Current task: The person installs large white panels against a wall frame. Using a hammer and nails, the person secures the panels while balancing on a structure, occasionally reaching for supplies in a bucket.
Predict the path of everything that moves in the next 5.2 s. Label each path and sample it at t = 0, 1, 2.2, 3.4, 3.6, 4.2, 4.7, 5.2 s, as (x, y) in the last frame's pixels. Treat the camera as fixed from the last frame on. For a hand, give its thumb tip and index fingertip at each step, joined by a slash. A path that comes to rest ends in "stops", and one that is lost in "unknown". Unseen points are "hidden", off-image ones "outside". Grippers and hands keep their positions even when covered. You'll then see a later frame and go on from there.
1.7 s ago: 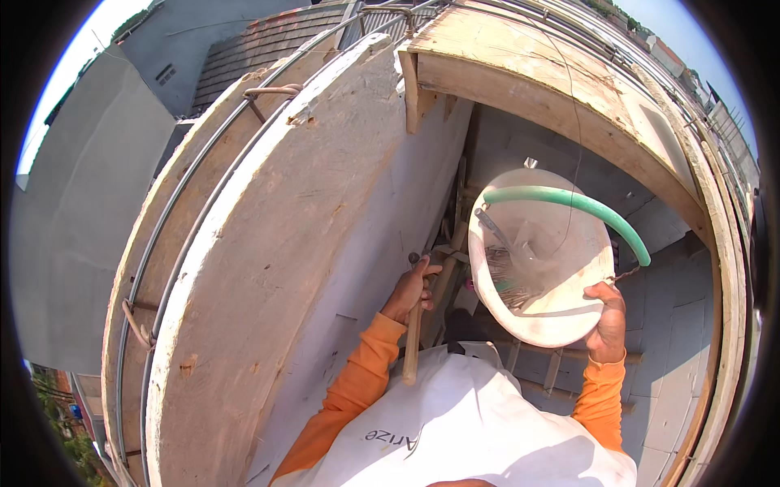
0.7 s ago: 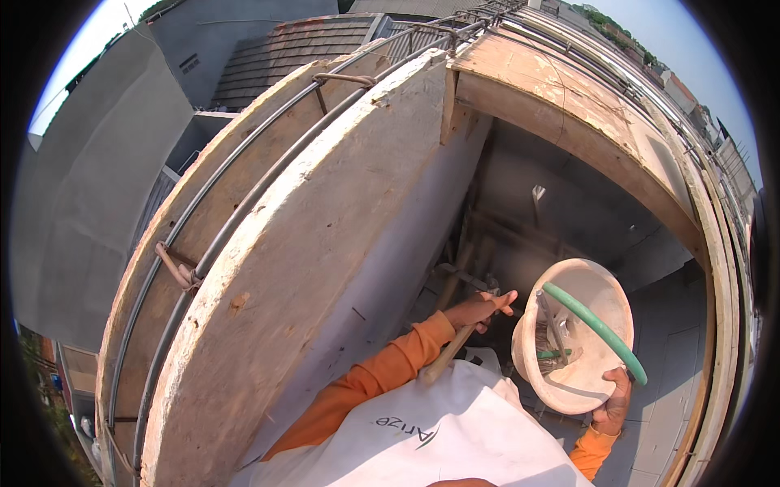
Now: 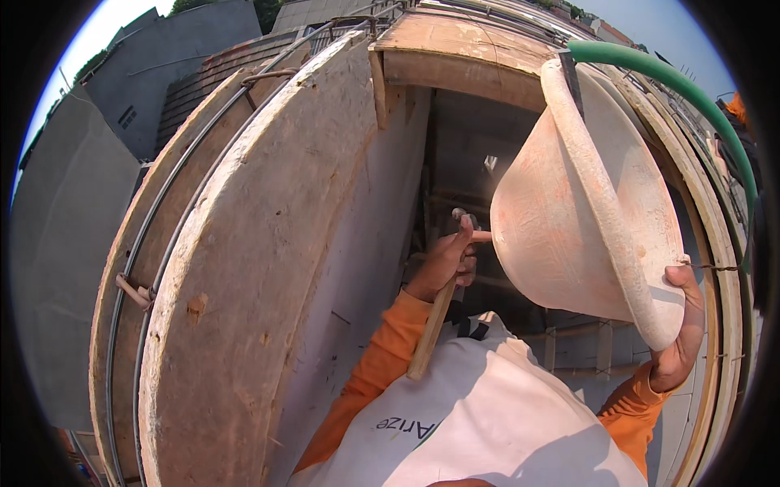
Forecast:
pale plastic bucket with green handle: (587, 207) outside (497, 8) stops
ball-peen hammer with wooden handle: (444, 292) (429, 296) (408, 274) (395, 264) (413, 267) (442, 271) (440, 276) (427, 205)
left hand: (467, 218)/(490, 242) (429, 225)/(437, 228) (415, 283)/(420, 277) (416, 269)/(385, 262) (397, 265)/(377, 259) (423, 251)/(418, 247) (415, 260)/(417, 266) (408, 216)/(403, 218)
right hand: (675, 270)/(653, 237) outside (322, 12)/(372, 10) (456, 147)/(421, 130) (427, 189)/(399, 192) (446, 229)/(436, 223) (424, 209)/(408, 198) (421, 220)/(401, 218)

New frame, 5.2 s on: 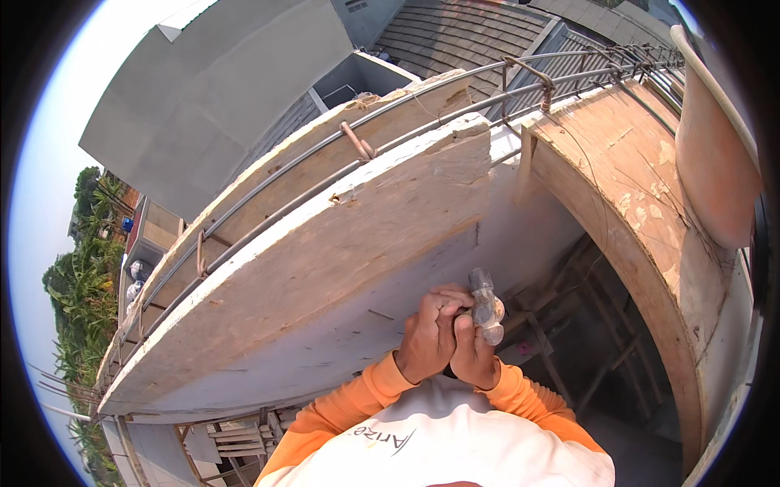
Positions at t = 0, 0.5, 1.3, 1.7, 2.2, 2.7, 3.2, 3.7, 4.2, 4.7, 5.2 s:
ball-peen hammer with wooden handle: (479, 312) (503, 241) (499, 231) (496, 237) (507, 230) (497, 238) (505, 256) (492, 290) (517, 318) (514, 319) (516, 310)
long whitish plywood panel: (311, 262) (315, 256) (308, 253) (310, 248) (310, 242) (310, 237) (307, 237) (318, 249) (328, 255) stops
left hand: (452, 309)/(452, 305) (389, 311)/(388, 294) (378, 301)/(385, 295) (415, 296)/(429, 297) (447, 249)/(460, 246) (442, 254)/(445, 252) (449, 252)/(451, 249) (437, 246)/(460, 248) (448, 248)/(463, 246) (453, 246)/(460, 242) (459, 246)/(464, 242)
right hand: (460, 320)/(450, 303) (470, 229)/(491, 214) (461, 217)/(484, 208) (457, 219)/(479, 208) (466, 220)/(482, 207) (472, 228)/(480, 210) (471, 253)/(479, 244) (485, 310)/(495, 287) (489, 320)/(502, 296) (505, 313)/(500, 312) (495, 307)/(505, 296)

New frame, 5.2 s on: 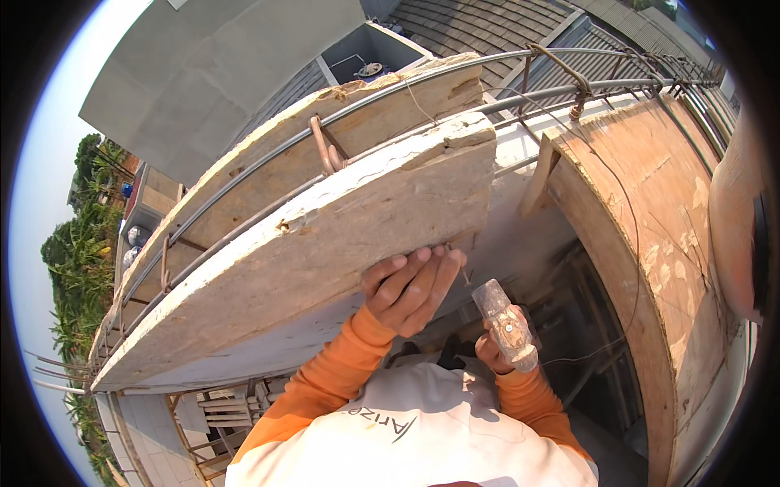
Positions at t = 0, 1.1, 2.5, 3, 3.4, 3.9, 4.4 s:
ball-peen hammer with wooden handle: (506, 329) (489, 355) (469, 337) (485, 371) (507, 357) (475, 312) (484, 322)
steel nail: (464, 274) (443, 291) (439, 282) (444, 276) (439, 271) stops
left hand: (451, 260)/(456, 260) (433, 275)/(436, 273) (427, 266)/(433, 266) (432, 261)/(437, 260) (424, 262)/(431, 258) stops
right hand: (484, 322)/(496, 314) (470, 342)/(482, 330) (458, 342)/(476, 323) (457, 346)/(479, 334) (486, 364)/(488, 344) (467, 322)/(485, 301) (467, 339)/(489, 312)

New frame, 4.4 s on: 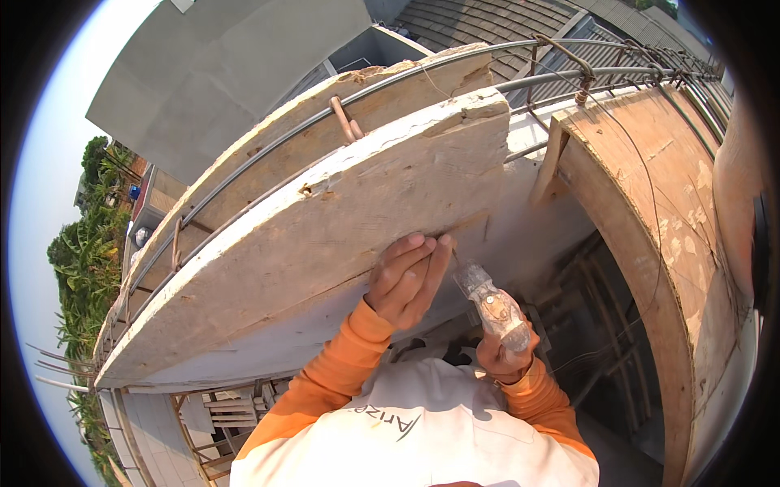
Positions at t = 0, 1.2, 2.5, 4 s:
ball-peen hammer with wooden handle: (497, 312) (488, 309) (493, 342) (530, 217)
long whitish plywood panel: (319, 235) (314, 239) (312, 243) (241, 286)
left hand: (436, 249)/(448, 242) (432, 250)/(445, 242) (428, 248)/(442, 242) (374, 235)/(290, 184)
right hand: (479, 330)/(502, 299) (470, 324)/(501, 298) (467, 334)/(487, 317) (480, 208)/(501, 178)

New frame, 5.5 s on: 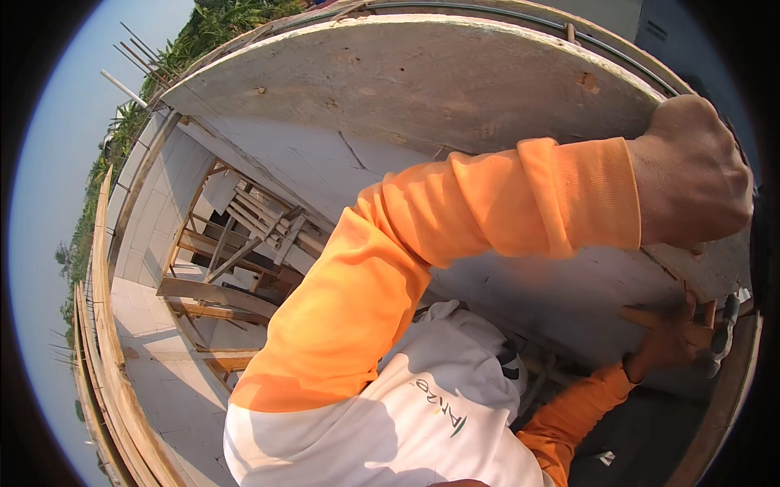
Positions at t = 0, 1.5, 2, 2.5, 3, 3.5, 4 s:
ball-peen hammer with wooden handle: (692, 331) (693, 333) (692, 335) (693, 334) (639, 383) (605, 420) (639, 359)
long whitish plywood panel: (445, 91) (509, 107) (557, 133) (582, 139) (661, 178) stops
left hand: (687, 237)/(702, 195) (711, 233)/(730, 173) (734, 262)/(743, 175) (719, 248)/(717, 163) (711, 248)/(734, 182) (719, 246)/(721, 176) (718, 247)/(724, 180)
right hand: (695, 293)/(711, 300) (690, 295)/(704, 295) (687, 290)/(706, 293) (688, 286)/(707, 289) (626, 373)/(651, 367) (624, 363)/(619, 361) (625, 366)/(613, 365)

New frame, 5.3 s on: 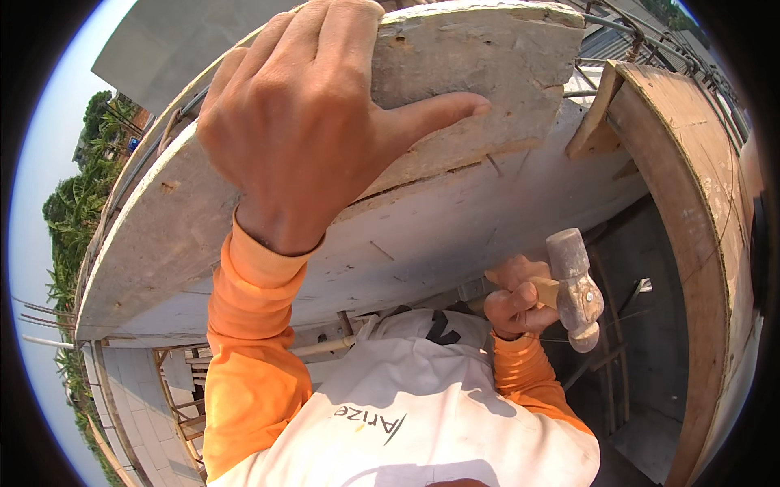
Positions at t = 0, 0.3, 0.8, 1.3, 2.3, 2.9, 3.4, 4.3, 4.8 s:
ball-peen hammer with wooden handle: (555, 292) (541, 256) (520, 232) (510, 318) outside (612, 8) (656, 24) (709, 141) (636, 97)
long whitish plywood panel: (292, 144) (290, 143) (283, 146) (254, 151) (174, 201) (182, 223) stops
left hand: (465, 102)/(387, 25) (468, 103)/(385, 25) (457, 97)/(373, 27) (471, 107)/(380, 36) (465, 110)/(418, 25) (492, 107)/(421, 4) (596, 15)/(585, 20) (609, 24)/(600, 38) (579, 12)/(577, 17)
right hand: (525, 284)/(526, 270) (508, 262)/(501, 271) (507, 250)/(501, 255) (490, 291)/(494, 280) outside (578, 17)/(605, 27) (638, 20)/(634, 10) (690, 84)/(687, 82) (622, 49)/(625, 52)

